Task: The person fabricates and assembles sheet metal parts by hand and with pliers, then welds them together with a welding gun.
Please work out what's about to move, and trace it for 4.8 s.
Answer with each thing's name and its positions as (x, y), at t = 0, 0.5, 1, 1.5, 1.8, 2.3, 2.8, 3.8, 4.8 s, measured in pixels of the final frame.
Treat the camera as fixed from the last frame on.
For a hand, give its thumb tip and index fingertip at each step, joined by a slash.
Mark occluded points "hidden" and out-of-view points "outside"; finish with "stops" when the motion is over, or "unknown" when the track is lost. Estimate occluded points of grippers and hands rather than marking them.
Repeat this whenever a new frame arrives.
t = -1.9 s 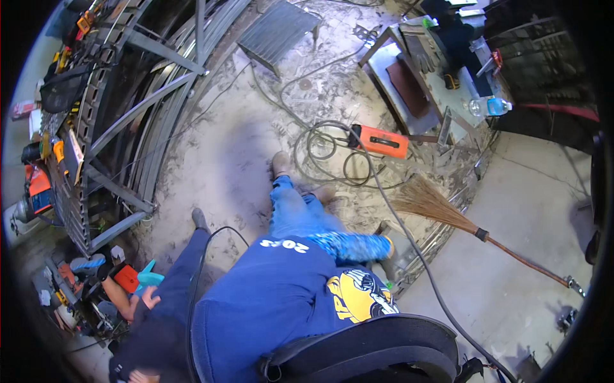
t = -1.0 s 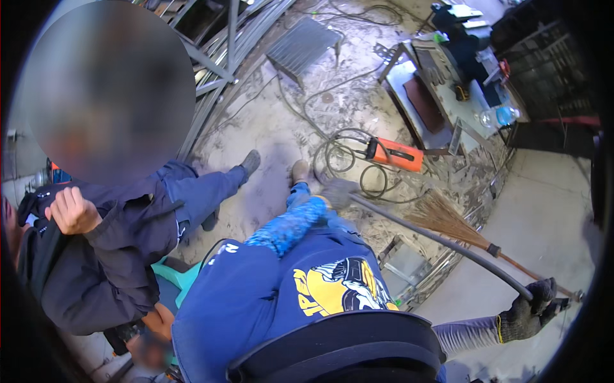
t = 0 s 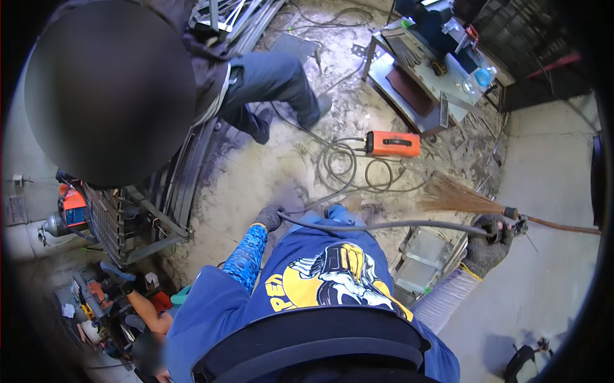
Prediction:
black welding electrode holder with cable: (510, 228) (463, 254) (467, 262) (488, 274) (490, 264) (494, 249) (496, 226) (457, 224) (407, 237)
left hand: (289, 217)/(284, 212) (268, 236)/(267, 228) (269, 220)/(269, 215) (280, 200)/(279, 196) (301, 192)/(300, 186) (366, 351)/(447, 308) (483, 354)/(490, 331) (356, 151)/(352, 153) (319, 190)/(315, 187)
right hand: (513, 225)/(506, 231) (454, 253)/(449, 256) (450, 263)/(449, 267) (472, 271)/(471, 272) (474, 263)/(472, 265) (475, 249)/(473, 252) (477, 229)/(477, 234) (436, 235)/(440, 234) (393, 253)/(391, 251)

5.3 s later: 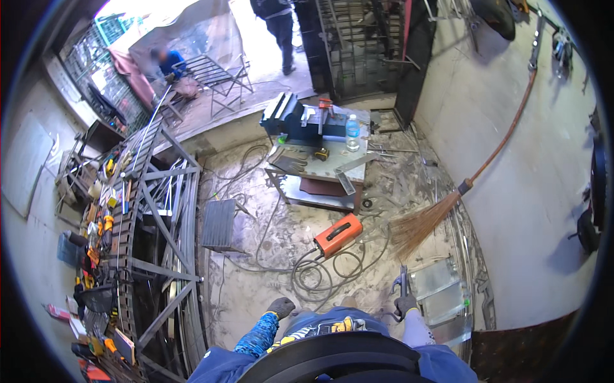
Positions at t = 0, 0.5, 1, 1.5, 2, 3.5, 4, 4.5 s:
black welding electrode holder with cable: (403, 285) (395, 284) (399, 279) (399, 274) (386, 282) (390, 298) (363, 289) (365, 292)
orange bar clamp: (323, 112) (323, 112) (323, 112) (323, 112) (323, 112) (323, 112) (326, 110) (275, 166)
left hand: (295, 304)/(292, 305) (296, 312)/(293, 310) (299, 309)/(299, 308) (299, 314)/(297, 314) (294, 320)/(291, 320) (311, 181)/(310, 184) (332, 134)/(333, 136) (280, 209)/(280, 207)
right hand: (397, 305)/(398, 302) (392, 303)/(394, 301) (394, 299)/(395, 297) (396, 296)/(398, 294) (386, 299)/(390, 299) (372, 307)/(374, 307) (343, 298)/(348, 298) (352, 305)/(353, 305)

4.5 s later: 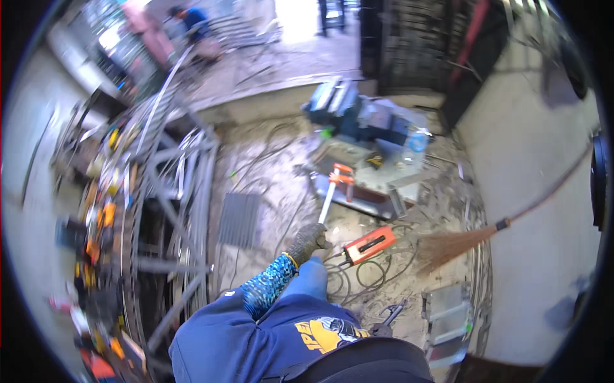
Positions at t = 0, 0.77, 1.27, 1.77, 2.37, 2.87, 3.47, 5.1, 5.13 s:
black welding electrode holder with cable: (390, 317) (364, 309) (302, 307) (283, 319) (288, 343) (331, 360) (368, 369) (386, 173) (388, 175)
orange bar clamp: (334, 187) (175, 245) (120, 211) (115, 213) stops
left hand: (329, 235)/(328, 231) (190, 278)/(195, 279) (130, 239)/(132, 235) (187, 259)/(185, 250) (205, 279)/(205, 277) (239, 295)/(240, 295) (259, 290)/(259, 291) (217, 268)/(218, 272) (217, 270)/(218, 274)
right hand: (376, 328)/(377, 328) (376, 311)/(378, 309) (329, 319)/(332, 317) (308, 330)/(308, 332) (305, 344)/(309, 344) (335, 352)/(335, 354) (362, 363)/(363, 365) (375, 189)/(376, 194) (377, 190)/(378, 195)

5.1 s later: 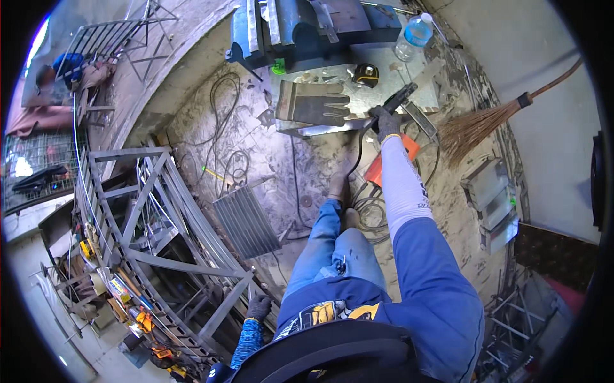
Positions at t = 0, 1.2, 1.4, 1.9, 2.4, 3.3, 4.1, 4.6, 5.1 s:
black welding electrode holder with cable: (397, 99) (387, 116) (388, 112) (388, 112) hidden hidden hidden hidden hidden
left hand: (268, 297)/(271, 298) (277, 278)/(277, 278) (266, 258)/(267, 258) (218, 211)/(220, 210) (156, 140)/(158, 143) (69, 68)/(63, 74) outside outside outside
right hand: (374, 108)/(378, 112) (376, 139)/(378, 134) (348, 183)/(350, 181) (206, 111)/(211, 111) (177, 36)/(180, 38) outside outside outside outside

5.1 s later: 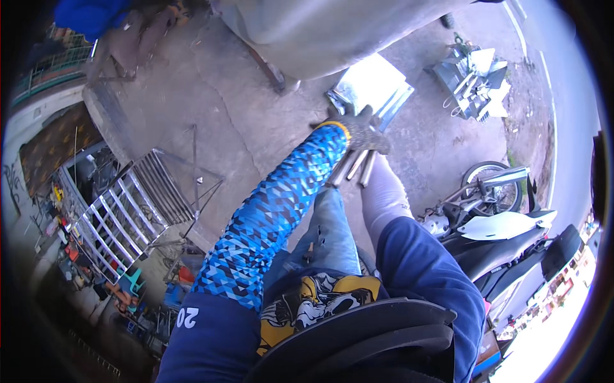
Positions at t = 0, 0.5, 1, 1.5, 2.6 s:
bunch of long-handled sheet metal dustpans: (371, 99) (350, 101) (348, 102) (352, 105) (347, 107)
left hand: (390, 152)/(377, 117) (328, 180)/(311, 158) (330, 191)/(315, 149) (308, 202)/(304, 164) (308, 184)/(297, 169)
right hand: (372, 115)/(364, 115) (334, 132)/(329, 134) (320, 133)/(323, 138) (323, 130)/(323, 134) (314, 139)/(314, 144)

